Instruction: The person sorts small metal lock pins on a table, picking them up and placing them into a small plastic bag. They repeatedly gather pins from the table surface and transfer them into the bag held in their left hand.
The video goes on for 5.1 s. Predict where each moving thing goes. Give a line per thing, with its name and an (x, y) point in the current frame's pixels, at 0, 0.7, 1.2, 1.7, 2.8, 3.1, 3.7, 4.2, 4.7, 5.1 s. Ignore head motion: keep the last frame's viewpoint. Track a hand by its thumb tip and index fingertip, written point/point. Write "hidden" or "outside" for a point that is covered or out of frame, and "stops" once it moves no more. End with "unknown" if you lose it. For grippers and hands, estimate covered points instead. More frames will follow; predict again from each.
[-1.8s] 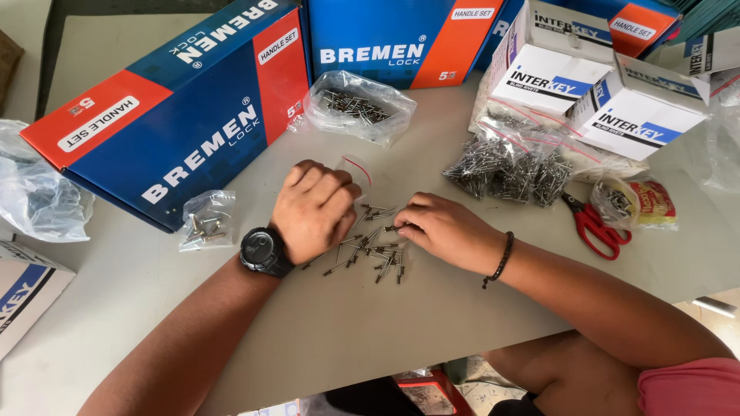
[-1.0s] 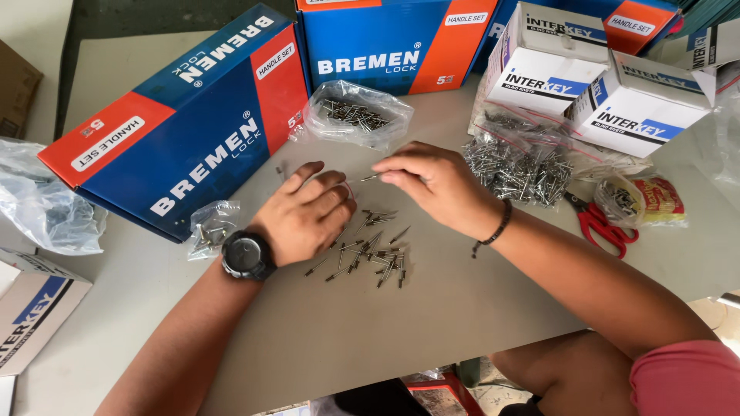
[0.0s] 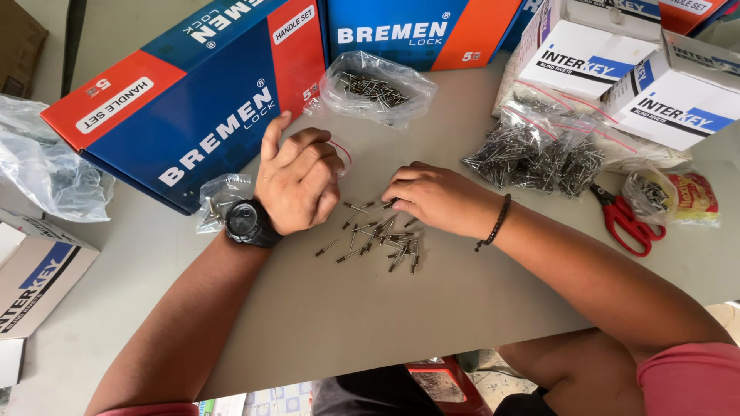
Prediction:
small clear zip bag with red seal: (338, 157) (352, 172) (348, 170) (315, 179) (351, 230) (351, 230) (351, 230) (360, 218) (357, 204) (350, 197)
left hand: (335, 171)/(340, 171) (354, 186)/(355, 187) (347, 181)/(349, 184) (304, 166)/(310, 170) (326, 239)/(331, 237) (345, 259)/(349, 251) (346, 269)/(309, 196) (365, 242)/(353, 200) (370, 230)/(358, 200) (365, 227)/(355, 197)
right hand: (394, 204)/(389, 200) (411, 149)/(404, 146) (358, 153)/(348, 139) (319, 193)/(320, 172) (429, 201)/(422, 191) (436, 195)/(428, 179) (436, 203)/(434, 196) (444, 195)/(442, 190) (403, 197)/(398, 186) (428, 200)/(421, 176)

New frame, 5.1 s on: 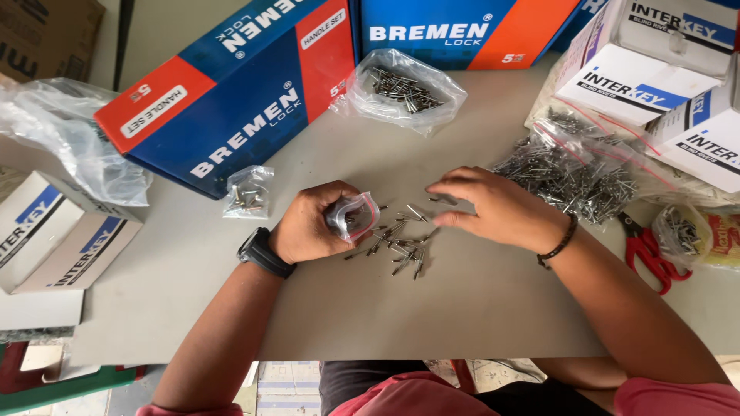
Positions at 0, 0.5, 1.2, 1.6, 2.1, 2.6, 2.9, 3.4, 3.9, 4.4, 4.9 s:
small clear zip bag with red seal: (353, 217) (356, 214) (344, 213) (337, 207) (340, 213) (344, 216) (343, 215) (334, 217) (333, 203) (339, 211) (332, 213)
left hand: (369, 238)/(363, 208) (373, 236)/(367, 204) (369, 235)/(363, 202) (361, 230)/(354, 201) (364, 235)/(357, 204) (368, 237)/(361, 208) (364, 235)/(360, 207) (362, 235)/(359, 204) (355, 224)/(351, 194) (361, 233)/(354, 195) (357, 241)/(352, 201)
right hand: (434, 220)/(432, 191) (424, 229)/(429, 228) (378, 205)/(371, 193) (394, 196)/(384, 182) (409, 249)/(406, 236) (416, 235)/(413, 233) (425, 227)/(419, 227) (359, 216)/(350, 217) (398, 261)/(394, 240) (410, 225)/(411, 222) (367, 206)/(360, 202)

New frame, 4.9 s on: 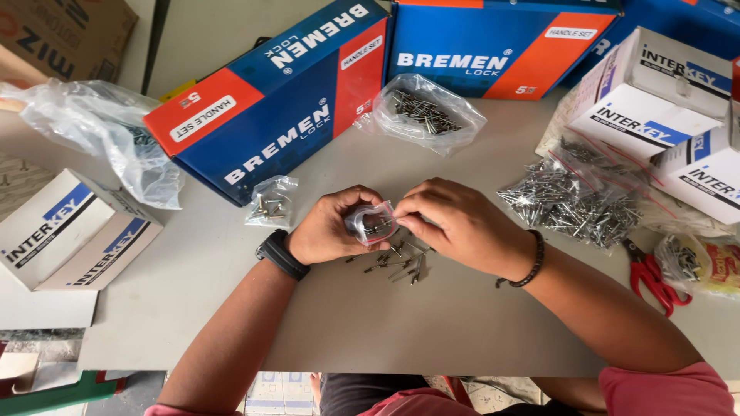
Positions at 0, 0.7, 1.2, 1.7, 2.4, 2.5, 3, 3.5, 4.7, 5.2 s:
small clear zip bag with red seal: (372, 223) (358, 207) (366, 215) (369, 215) (366, 212) (366, 211) (382, 235) (381, 231) (377, 224) (374, 223)
left hand: (387, 252)/(384, 213) (381, 235)/(374, 199) (383, 236)/(378, 209) (385, 237)/(380, 210) (384, 238)/(377, 210) (384, 237)/(377, 209) (399, 260)/(393, 226) (394, 253)/(388, 224) stops
right hand: (405, 218)/(398, 214) (416, 219)/(414, 193) (399, 245)/(403, 242) (427, 234)/(424, 231) (426, 228)/(423, 191) (441, 279)/(432, 219) (414, 245)/(418, 243) (436, 219)/(432, 212) (432, 234)/(430, 230) (411, 213)/(404, 199)

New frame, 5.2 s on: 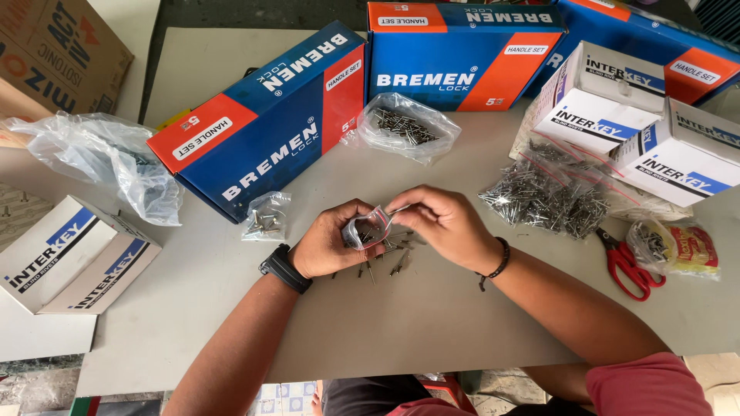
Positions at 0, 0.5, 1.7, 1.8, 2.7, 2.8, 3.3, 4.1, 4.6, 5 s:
small clear zip bag with red seal: (367, 229) (364, 225) (366, 231) (366, 235) (358, 220) (359, 220) (359, 221) (335, 211) (348, 218) (355, 222)
small metal pin: hidden hidden hidden hidden (364, 292) (364, 292) (364, 292) (364, 292) (391, 265) hidden
left hand: (387, 252)/(381, 226) (381, 246)/(376, 221) (384, 253)/(377, 227) (386, 255)/(377, 227) (378, 239)/(368, 214) (379, 239)/(369, 214) (379, 241)/(369, 214) (356, 228)/(347, 204) (367, 236)/(361, 214) (373, 241)/(366, 217)
right hand: (400, 216)/(392, 203) (405, 265)/(403, 228) (397, 225)/(393, 213) (383, 226)/(378, 216) (391, 249)/(391, 247) (398, 239)/(396, 238) (416, 210)/(413, 203) (392, 307)/(382, 300) (398, 266)/(400, 256) (401, 250)/(395, 243)

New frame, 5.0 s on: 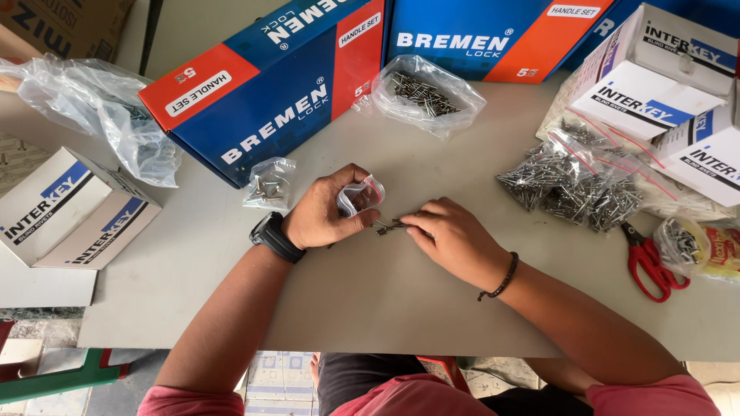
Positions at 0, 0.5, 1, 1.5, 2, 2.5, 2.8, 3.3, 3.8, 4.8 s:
small clear zip bag with red seal: (361, 196) (365, 201) (363, 203) (346, 186) (360, 195) (357, 196) (351, 188) (352, 189) (353, 192) (322, 170)
small metal pin: hidden (417, 252) (417, 252) (400, 253) (396, 219) hidden hidden hidden hidden hidden
left hand: (379, 218)/(373, 192) (383, 221)/(378, 196) (381, 229)/(372, 195) (370, 203)/(357, 178) (380, 217)/(366, 182) (379, 219)/(364, 182) (372, 208)/(358, 177) (379, 210)/(362, 178) (371, 212)/(359, 178) (343, 188)/(334, 151)
right hand: (408, 229)/(402, 221) (423, 218)/(422, 212) (385, 197)/(377, 187) (402, 254)/(408, 248) (406, 221)/(411, 220) (387, 186)/(378, 172) (380, 236)/(371, 213) (381, 224)/(384, 219) (413, 214)/(417, 195) (356, 230)/(355, 226)

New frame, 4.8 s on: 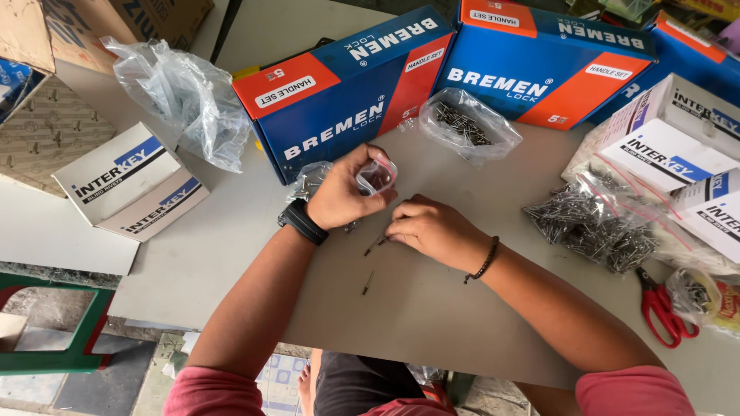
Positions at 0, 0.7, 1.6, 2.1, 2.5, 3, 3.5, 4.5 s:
small clear zip bag with red seal: (376, 177) (390, 190) (383, 176) (398, 190) (394, 188) (398, 189) (393, 180) (443, 208)
open clear plastic bag of dark pins: (468, 125) (468, 125) (468, 125) (468, 125) (468, 125) (470, 149) (460, 153) (478, 209)
small metal pin: (368, 283) (368, 283) (371, 255) (433, 197) hidden hidden hidden hidden
left hand: (392, 197)/(389, 162) (406, 213)/(403, 181) (400, 197)/(396, 172) (413, 217)/(411, 183) (410, 211)/(405, 180) (412, 209)/(407, 181) (410, 195)/(402, 174) (447, 229)/(452, 204)
right hand: (393, 239)/(391, 235) (412, 179)/(416, 185) (382, 249)/(383, 252) (442, 192)/(444, 188) (448, 127)/(447, 114) (482, 179)/(461, 174) (464, 163)/(467, 158) (496, 205)/(487, 190)

